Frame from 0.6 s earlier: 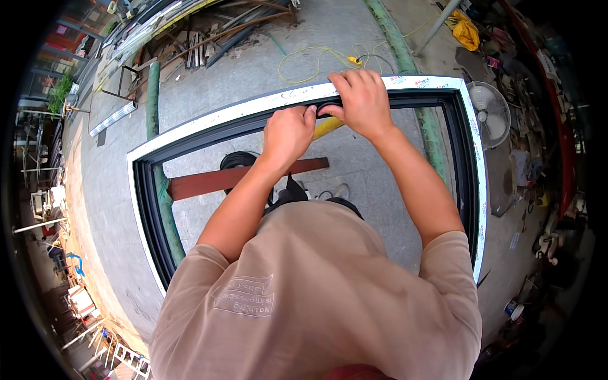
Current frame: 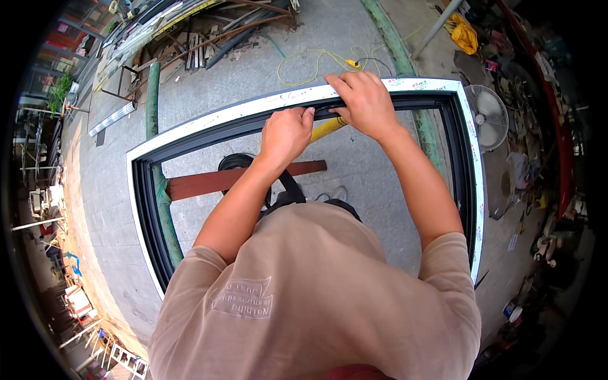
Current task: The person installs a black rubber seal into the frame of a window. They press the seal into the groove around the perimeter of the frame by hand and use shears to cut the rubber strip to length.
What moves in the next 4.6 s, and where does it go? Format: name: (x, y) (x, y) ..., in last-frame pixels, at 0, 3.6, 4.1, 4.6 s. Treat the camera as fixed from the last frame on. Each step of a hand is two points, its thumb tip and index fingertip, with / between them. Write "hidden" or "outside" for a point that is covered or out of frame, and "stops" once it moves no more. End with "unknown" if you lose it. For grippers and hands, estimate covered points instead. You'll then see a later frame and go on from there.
black rubber seal strip: (321, 111) (294, 132) stops

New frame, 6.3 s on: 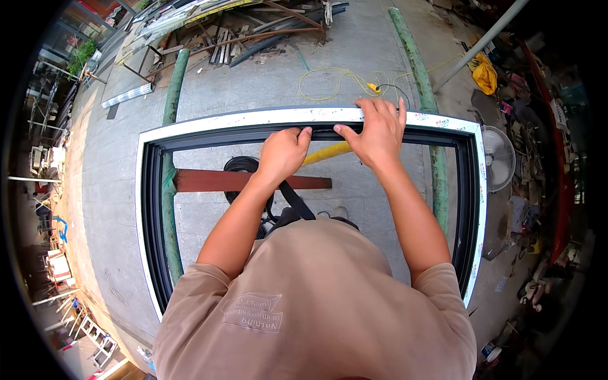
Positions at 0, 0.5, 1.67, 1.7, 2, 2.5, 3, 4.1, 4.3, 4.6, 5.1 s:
black rubber seal strip: (322, 131) (327, 132) (318, 133) (318, 132) (317, 130) (326, 131) (322, 131) (298, 150) (294, 152) (282, 144) (283, 129)
left hand: (309, 129)/(300, 145) (309, 130)/(301, 143) (311, 127)/(303, 143) (311, 127)/(304, 143) (312, 127)/(304, 142) (303, 126)/(296, 140) (297, 125)/(291, 140) (294, 176)/(284, 170) (289, 181)/(278, 173) (263, 172)/(260, 162) (255, 141)/(252, 151)
right hand: (340, 127)/(358, 105) (350, 134)/(359, 102) (326, 133)/(333, 107) (325, 133)/(333, 107) (319, 133)/(327, 109) (356, 135)/(359, 103) (350, 136)/(360, 101) (332, 131)/(324, 99) stops

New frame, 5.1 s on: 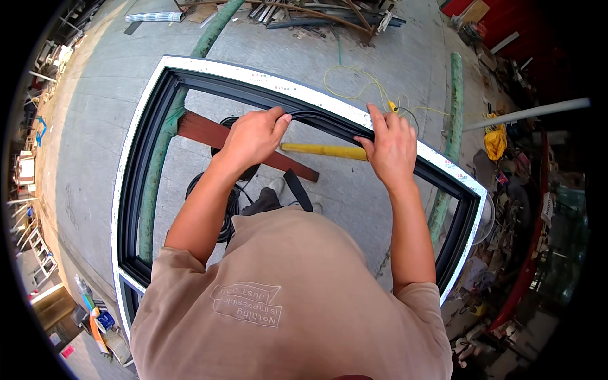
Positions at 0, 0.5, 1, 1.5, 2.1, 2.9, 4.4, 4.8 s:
black rubber seal strip: (318, 117) (322, 119) (325, 120) (328, 124) (326, 121) (320, 118) (332, 125) (333, 129)
left hand: (286, 117)/(276, 124) (297, 121)/(289, 125) (304, 118)/(293, 123) (306, 120)/(293, 127) (306, 119)/(293, 125) (309, 117)/(298, 121) (304, 114)/(288, 126) (302, 112)/(287, 122)
right hand: (360, 140)/(370, 107) (369, 140)/(376, 104) (360, 141)/(371, 106) (352, 137)/(369, 109) (352, 131)/(370, 113) (334, 122)/(358, 109) (377, 148)/(384, 113) (374, 151)/(392, 118)

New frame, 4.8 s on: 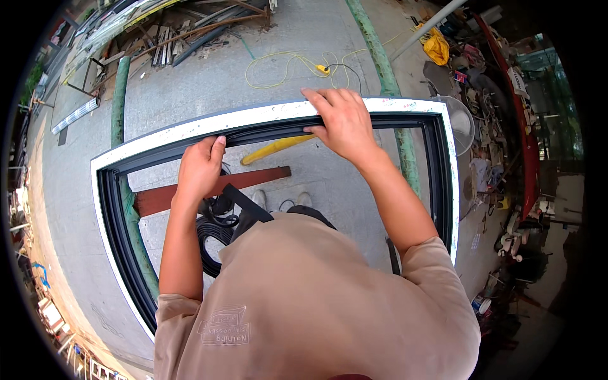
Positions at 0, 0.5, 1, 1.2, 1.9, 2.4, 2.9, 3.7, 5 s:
black rubber seal strip: (257, 135) (224, 143) (214, 152) (211, 153) (208, 147) (222, 156) (221, 159) (192, 148) (195, 145)
left hand: (221, 138)/(217, 152) (215, 140)/(213, 152) (211, 170)/(207, 160) (204, 177)/(197, 165) (203, 172)/(197, 162) (215, 187)/(209, 180) (217, 193)/(208, 182) (167, 170)/(169, 164) (173, 165)/(176, 156)
right hand: (306, 130)/(302, 91) (232, 133)/(223, 105) (235, 128)/(226, 108) (232, 130)/(228, 113) (226, 132)/(222, 111) (248, 135)/(229, 107) (253, 142)/(229, 108) (251, 138)/(234, 103) (246, 138)/(233, 104)

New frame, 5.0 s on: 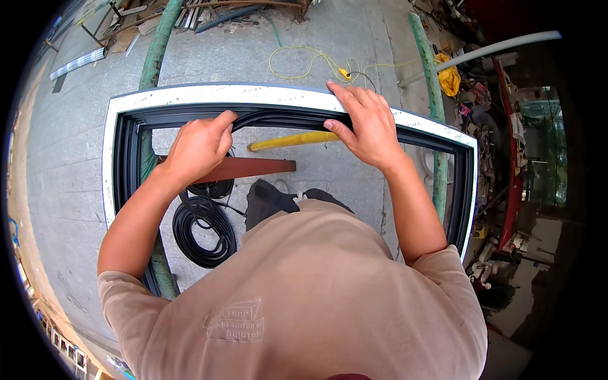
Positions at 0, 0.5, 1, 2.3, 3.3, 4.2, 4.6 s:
black rubber seal strip: (266, 115) (265, 115) (266, 115) (261, 113) (247, 112) (264, 112) (267, 112)
left hand: (225, 130)/(231, 121) (226, 129)/(231, 121) (228, 128)/(232, 119) (230, 124)/(233, 115) (234, 111)/(228, 123) (231, 114)/(226, 120) (230, 113)/(226, 119)
right hand: (329, 125)/(331, 87) (331, 120)/(330, 90) (323, 120)/(324, 86) (302, 119)/(309, 80) (265, 116)/(271, 82) (320, 121)/(324, 83) (331, 120)/(331, 82)

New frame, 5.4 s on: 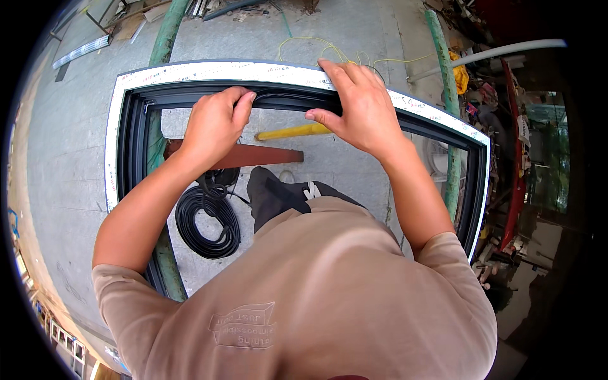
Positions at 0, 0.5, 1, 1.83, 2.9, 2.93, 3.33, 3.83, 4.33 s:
black rubber seal strip: (280, 94) (267, 97) (237, 125) (207, 97) (208, 94) stops
left hand: (249, 96)/(245, 101) (255, 100)/(250, 107) (233, 157)/(217, 147) (182, 120)/(180, 128) (188, 112)/(185, 122) (188, 111)/(185, 121) (189, 109)/(187, 119) (190, 112)/(187, 122) (189, 104)/(186, 116)
right hand: (314, 113)/(326, 63) (276, 106)/(270, 59) (274, 105)/(266, 59) (276, 105)/(272, 57) (274, 103)/(276, 52) (273, 103)/(275, 51) (252, 103)/(250, 55) (258, 99)/(252, 54) (257, 94)/(249, 52)

